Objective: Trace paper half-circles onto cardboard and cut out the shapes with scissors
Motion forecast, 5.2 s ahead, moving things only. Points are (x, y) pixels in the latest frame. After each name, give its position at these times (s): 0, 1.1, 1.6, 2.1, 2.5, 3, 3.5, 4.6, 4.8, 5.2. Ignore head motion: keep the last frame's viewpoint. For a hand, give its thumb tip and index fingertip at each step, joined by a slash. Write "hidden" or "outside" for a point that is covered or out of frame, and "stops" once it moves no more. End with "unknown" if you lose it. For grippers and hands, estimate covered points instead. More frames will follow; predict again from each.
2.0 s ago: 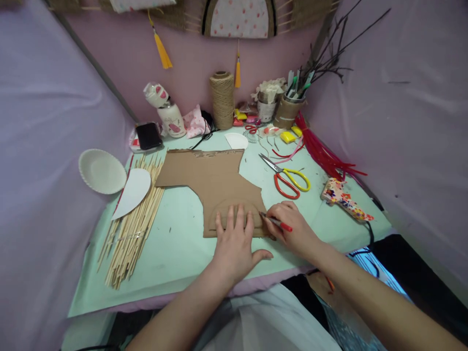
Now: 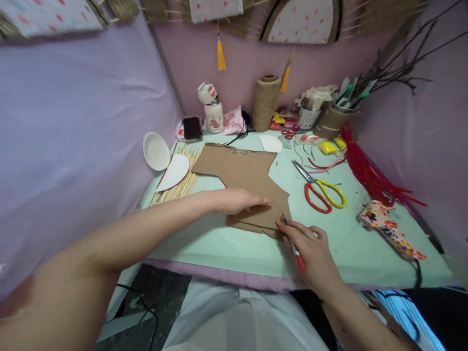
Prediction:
red pen: (294, 246) (253, 229) (251, 229) (263, 229) (288, 234) (302, 235) (300, 237) (317, 239) (317, 238) (331, 238)
right hand: (287, 236)/(278, 225) (245, 227)/(244, 228) (242, 226)/(241, 228) (254, 226)/(254, 231) (277, 230)/(277, 235) (289, 232)/(288, 236) (288, 232)/(287, 236) (303, 233)/(302, 237) (304, 233)/(304, 238) (313, 232)/(313, 233)

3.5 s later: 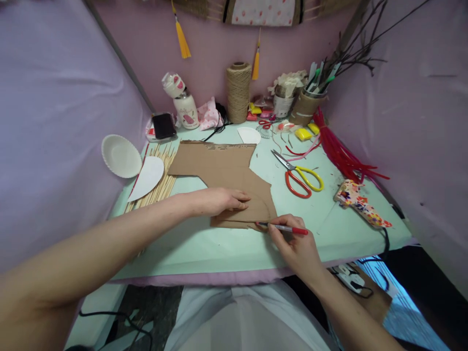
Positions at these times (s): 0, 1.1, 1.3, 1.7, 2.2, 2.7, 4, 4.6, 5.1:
cardboard half-circle template: (244, 211) (244, 211) (244, 211) (244, 211) (244, 211) (245, 212) (250, 210) (261, 183) (284, 135)
red pen: (284, 228) (300, 227) (300, 226) (312, 224) (295, 212) (296, 222) (274, 218) (284, 192) (305, 142)
left hand: (240, 209)/(250, 210) (237, 207)/(251, 209) (238, 208)/(250, 209) (239, 208)/(250, 208) (238, 208)/(252, 210) (239, 207)/(251, 209) (238, 214)/(251, 199) (241, 198)/(255, 162) (215, 172)/(203, 154)
right hand: (272, 225)/(271, 229) (286, 224)/(286, 227) (288, 223)/(288, 228) (295, 221)/(295, 222) (284, 210)/(284, 210) (284, 218)/(284, 221) (267, 215)/(262, 206) (267, 190)/(278, 184) (291, 138)/(307, 137)

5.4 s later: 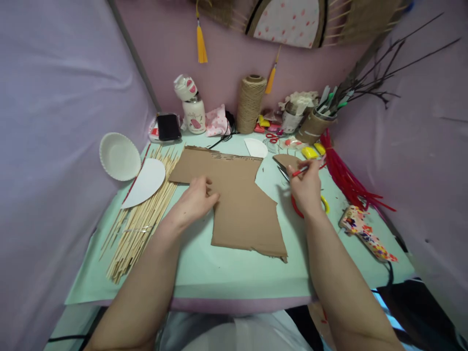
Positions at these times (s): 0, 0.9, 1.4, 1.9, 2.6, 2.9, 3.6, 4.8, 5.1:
large brown cardboard sheet: (235, 198) (223, 184) (220, 178) (231, 172) (217, 147) (216, 141) (210, 129) (226, 129) (223, 131)
red pen: (301, 171) (277, 179) (263, 163) hidden hidden hidden hidden hidden hidden
scissors with red and yellow handles: (294, 188) (294, 188) (294, 188) (294, 188) (294, 188) (296, 189) (300, 214) (271, 247) (268, 248)
left hand: (218, 192)/(213, 184) (224, 180)/(216, 170) (211, 171)/(206, 159) (171, 149)/(208, 154) (210, 187)/(208, 176) (209, 188)/(205, 173) (198, 188)/(196, 170) (244, 190)/(233, 173) (241, 191)/(226, 171)
right hand: (290, 168)/(300, 164) (270, 176)/(271, 170) (279, 172)/(270, 168) (268, 181)/(256, 182) (291, 186)/(287, 182) (313, 210)/(312, 208) (298, 236)/(296, 229) (273, 288)/(263, 252) (272, 290)/(261, 252)

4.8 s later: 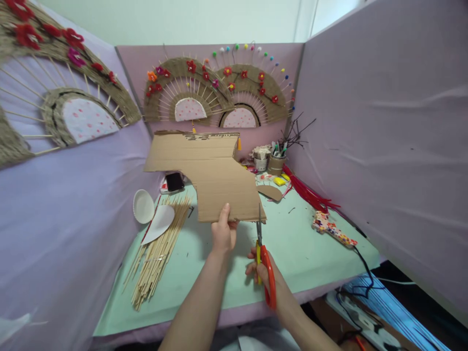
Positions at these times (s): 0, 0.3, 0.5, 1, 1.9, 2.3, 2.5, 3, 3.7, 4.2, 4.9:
large brown cardboard sheet: (216, 175) (214, 177) (214, 177) (217, 178) (220, 181) (220, 181) (219, 181) (221, 183) (225, 182) (230, 182) (232, 179)
scissors with red and yellow handles: (261, 252) (259, 251) (258, 250) (259, 251) (262, 252) (261, 250) (261, 250) (265, 244) (270, 241) (274, 237) (277, 238)
left hand: (228, 204)/(222, 197) (227, 205)/(218, 197) (227, 204)/(218, 197) (228, 206)/(219, 198) (231, 207)/(225, 202) (231, 207)/(225, 202) (231, 207)/(223, 201) (235, 208)/(230, 203) (238, 209)/(232, 202) (242, 211)/(236, 204) (242, 211)/(233, 200)
right hand: (256, 262)/(253, 252) (255, 261)/(251, 251) (254, 259)/(249, 252) (254, 250)/(252, 259) (257, 248)/(260, 264) (256, 247)/(258, 264) (256, 247)/(259, 264) (260, 236)/(255, 251) (268, 236)/(263, 250) (269, 233)/(268, 249) (273, 236)/(275, 251)

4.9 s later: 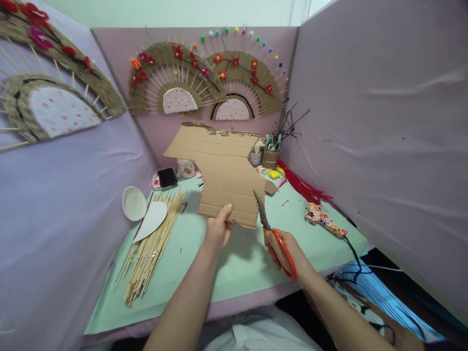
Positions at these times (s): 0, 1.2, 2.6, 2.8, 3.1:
large brown cardboard sheet: (223, 173) (217, 166) (224, 174) stops
scissors with red and yellow handles: (269, 231) (263, 223) (266, 220) stops
left hand: (233, 205)/(225, 195) (230, 207)/(222, 195) (231, 211)/(223, 197) (228, 212)/(220, 198) (224, 213)/(218, 198)
right hand: (265, 229)/(267, 244) (264, 219)/(247, 233) (267, 213)/(261, 233) (260, 214)/(261, 237) (259, 218)/(275, 239)

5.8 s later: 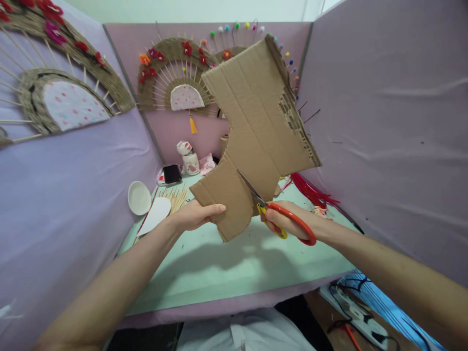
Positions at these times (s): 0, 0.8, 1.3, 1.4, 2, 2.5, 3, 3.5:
large brown cardboard sheet: (252, 141) (248, 156) (247, 172) (243, 169) (239, 165) (239, 159) (243, 173) (236, 182)
scissors with red and yellow handles: (268, 208) (265, 205) (279, 211) (281, 216) (282, 217) (278, 217) (266, 213) (260, 210)
left hand: (224, 208)/(227, 197) (215, 186)/(216, 182) (215, 184)/(216, 182) (213, 182)/(214, 180) (210, 181)/(209, 178) (210, 180)/(209, 177) (218, 186)/(219, 183) (217, 189)/(221, 187)
right hand: (259, 213)/(276, 230) (261, 203)/(264, 221) (277, 204)/(282, 233) (280, 205)/(284, 238) (280, 204)/(283, 240) (280, 202)/(280, 240) (264, 208)/(265, 227) (254, 211)/(261, 227)

